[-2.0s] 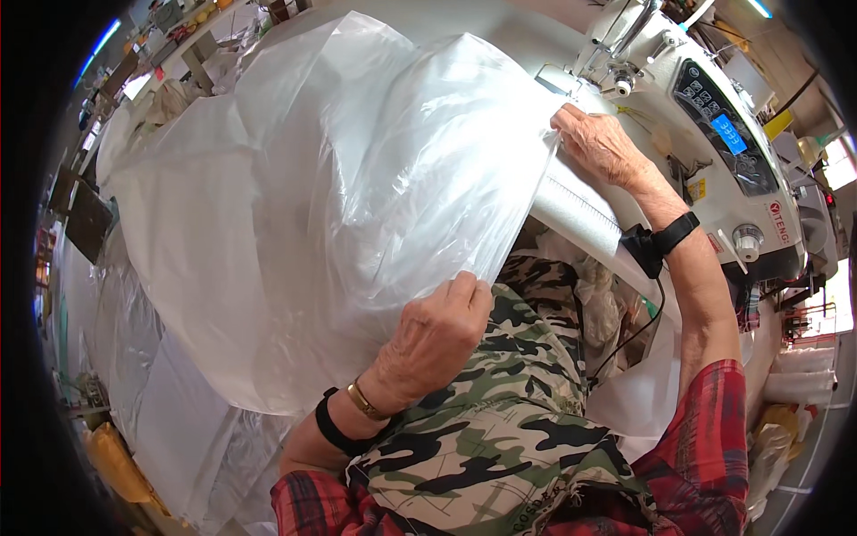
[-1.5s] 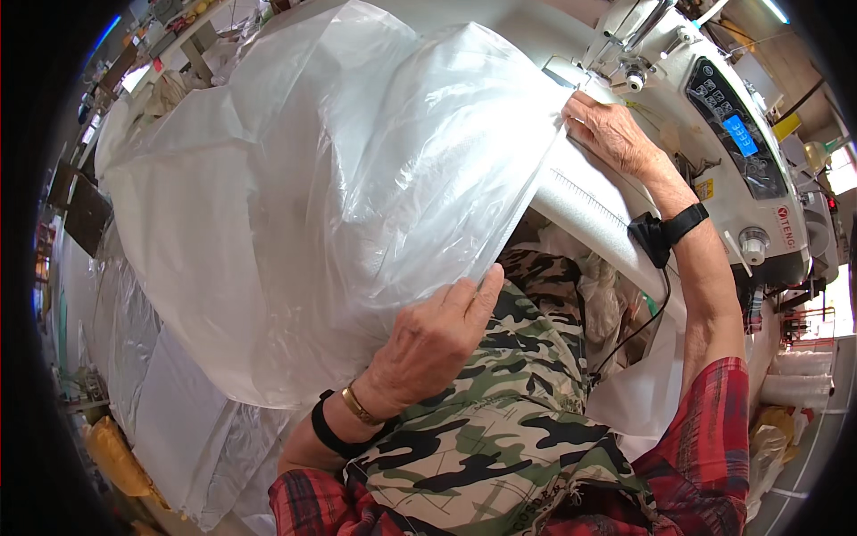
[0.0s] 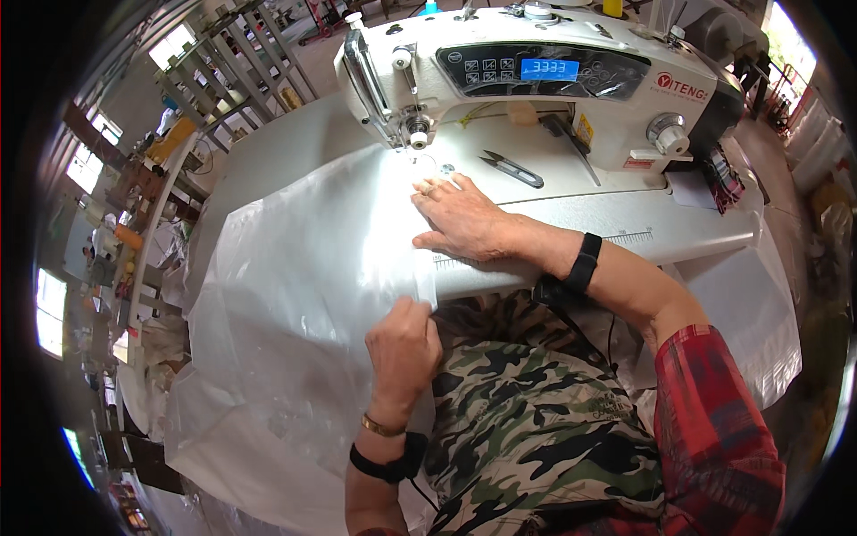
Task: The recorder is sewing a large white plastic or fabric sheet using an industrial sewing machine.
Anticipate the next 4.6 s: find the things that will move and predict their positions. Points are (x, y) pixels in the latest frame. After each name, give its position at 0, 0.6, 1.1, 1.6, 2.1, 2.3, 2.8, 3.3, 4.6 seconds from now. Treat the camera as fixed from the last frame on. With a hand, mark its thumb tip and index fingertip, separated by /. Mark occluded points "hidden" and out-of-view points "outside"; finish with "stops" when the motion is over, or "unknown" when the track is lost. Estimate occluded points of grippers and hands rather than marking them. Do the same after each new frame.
large translucent white plastic sheet: (301, 322) (280, 321) (290, 338) (293, 326) (298, 322) (295, 324) (294, 321) (320, 327) (303, 360)
left hand: (426, 317)/(426, 318) (403, 222)/(402, 208) (310, 264)/(295, 245) (309, 263)/(296, 245) (314, 257)/(301, 238) (314, 256)/(301, 238) (314, 258)/(301, 241) (311, 261)/(296, 241) (390, 438)/(390, 438)
right hand: (419, 240)/(419, 195) (422, 216)/(411, 203) (438, 288)/(424, 263) (411, 485)/(386, 483) (428, 312)/(421, 330) (400, 386)/(406, 407) (385, 348)/(383, 351) (496, 395)/(497, 408) (398, 447)/(392, 440)

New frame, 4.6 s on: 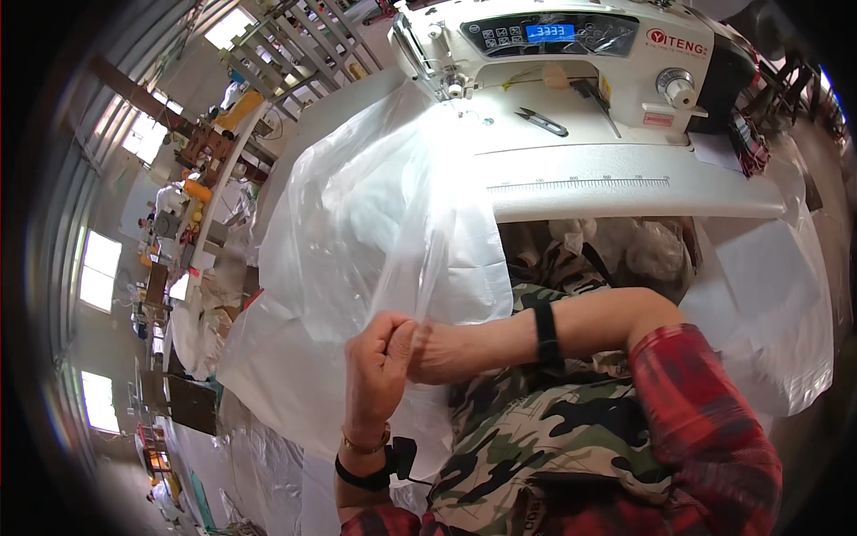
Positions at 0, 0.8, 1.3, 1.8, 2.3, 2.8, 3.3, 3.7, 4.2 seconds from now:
large translucent white plastic sheet: (351, 261) (365, 287) (361, 289) (351, 278) (358, 273) (371, 243) (361, 218) (357, 225) (347, 274)
left hand: (408, 322)/(409, 327) (489, 336)/(490, 327) (482, 328)/(480, 325) (435, 342)/(436, 318) (480, 335)/(480, 318) (462, 302)/(465, 289) (451, 202)/(452, 201) (461, 187)/(448, 165) (395, 408)/(368, 383)
right hand: (421, 364)/(417, 357) (504, 317)/(507, 322) (492, 354)/(495, 347) (434, 328)/(431, 319) (472, 193)/(482, 187) (457, 178)/(459, 143) (457, 182)/(458, 150) (461, 174)/(456, 153) (461, 193)/(460, 157)

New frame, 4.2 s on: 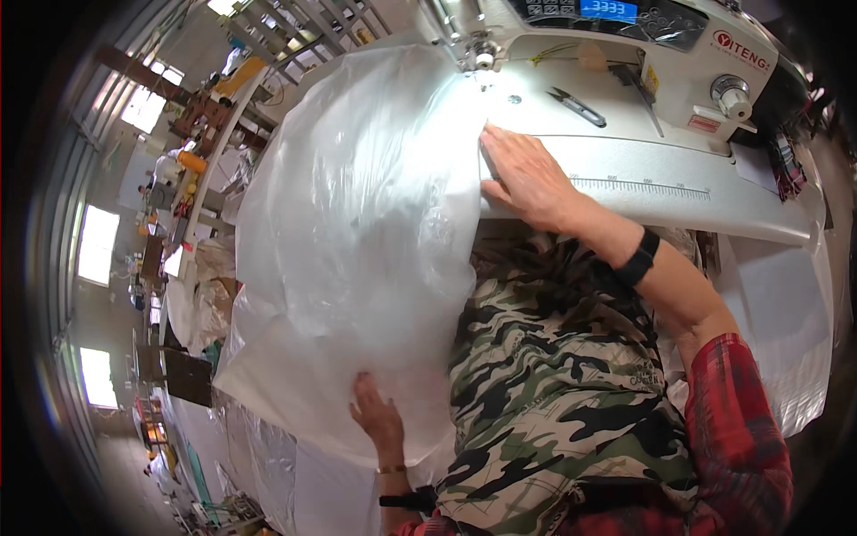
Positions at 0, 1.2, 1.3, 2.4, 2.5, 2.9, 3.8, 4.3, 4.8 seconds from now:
large translucent white plastic sheet: (351, 261) (366, 244) (367, 246) (380, 246) (376, 242) (389, 241) (377, 243) (379, 250) (373, 249)
left hand: (396, 398)/(369, 373) (273, 345)/(273, 329) (279, 345)/(277, 327) (440, 309)/(441, 311) (430, 308)/(429, 316) (380, 292)/(377, 304) (404, 318)/(395, 325) (421, 327)/(407, 322) (429, 299)/(411, 299)
right hand: (486, 179)/(487, 137) (472, 320)/(475, 314) (481, 326)/(485, 320) (445, 319)/(426, 314) (443, 316)/(433, 310) (473, 322)/(475, 326) (431, 291)/(435, 294) (471, 196)/(467, 182) (478, 346)/(482, 336)

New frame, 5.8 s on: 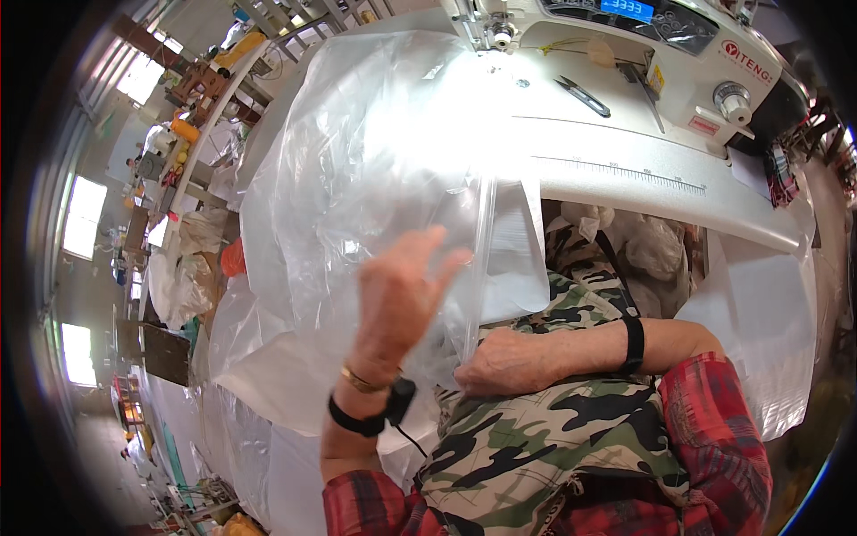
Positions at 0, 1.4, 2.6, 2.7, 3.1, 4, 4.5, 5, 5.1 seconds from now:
large translucent white plastic sheet: (362, 228) (366, 248) (367, 224) (360, 219) (353, 226) (350, 257) (341, 249) (377, 203) (377, 206)
left hand: (447, 257)/(430, 227) (474, 295)/(473, 301) (411, 300)/(416, 295) (380, 290)/(385, 279) (431, 323)/(439, 317) (456, 332)/(460, 293) (419, 325)/(414, 280) (498, 312)/(500, 303) (489, 308)/(490, 302)
right hand: (472, 390)/(480, 378) (505, 355)/(507, 336) (482, 280)/(480, 263) (445, 250)/(444, 235) (419, 321)/(417, 315) (501, 136)/(481, 139) (475, 144)/(470, 133) (484, 135)/(490, 118) (480, 139)/(489, 117)

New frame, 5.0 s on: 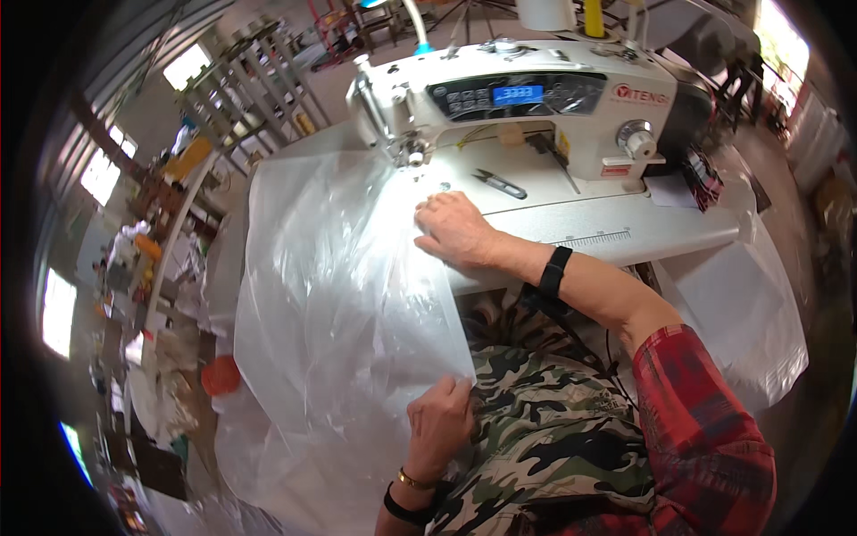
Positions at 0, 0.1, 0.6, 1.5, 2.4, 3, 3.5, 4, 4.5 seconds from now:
large translucent white plastic sheet: (341, 322) (342, 324) (326, 306) (333, 329) (307, 325) (322, 342) (323, 340) (331, 339) (336, 327)
left hand: (468, 396)/(468, 389) (459, 395)/(459, 390) (417, 318)/(418, 324) (494, 412)/(503, 395) (331, 403)/(326, 391) (391, 312)/(384, 284) (365, 349)/(360, 316) (331, 361)/(322, 333) (296, 364)/(298, 331)
right hand: (423, 241)/(427, 223) (421, 245)/(425, 221) (411, 249)/(417, 221) (424, 227)/(433, 220) (408, 332)/(415, 341) (448, 362)/(468, 362) (456, 423)/(449, 411) (462, 350)/(473, 350) (473, 366)/(471, 375)

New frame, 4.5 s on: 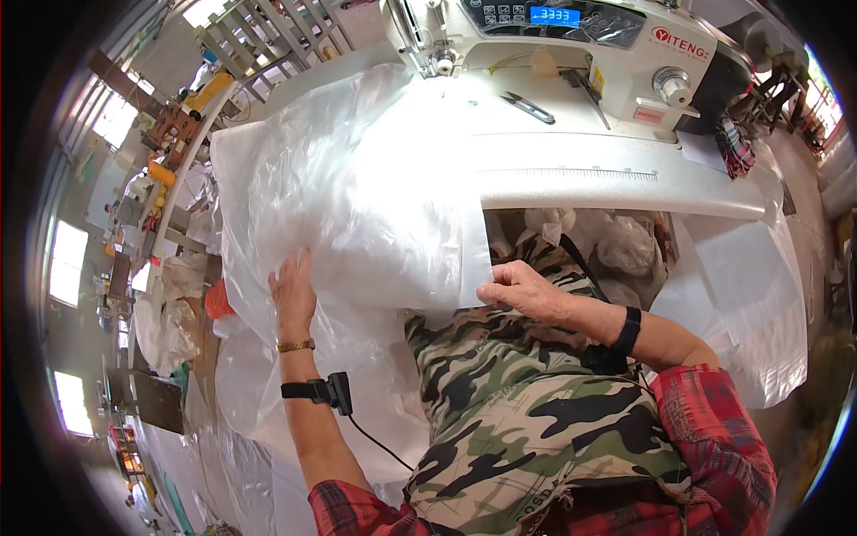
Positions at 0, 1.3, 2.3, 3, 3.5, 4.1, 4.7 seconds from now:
large translucent white plastic sheet: (341, 241) (351, 250) (336, 266) (340, 261) (338, 237) (324, 220) (307, 205)
left hand: (297, 282)/(302, 248) (490, 334)/(494, 342) (471, 283)/(455, 266) (532, 378)/(534, 343) (461, 314)/(467, 300) (449, 306)/(453, 298) (426, 200)/(435, 188)
right hand: (479, 292)/(476, 303) (480, 298)/(486, 316) (489, 317)/(503, 313) (470, 280)/(486, 298) (463, 285)/(473, 302) (444, 161)/(448, 140) (450, 180)/(442, 139)

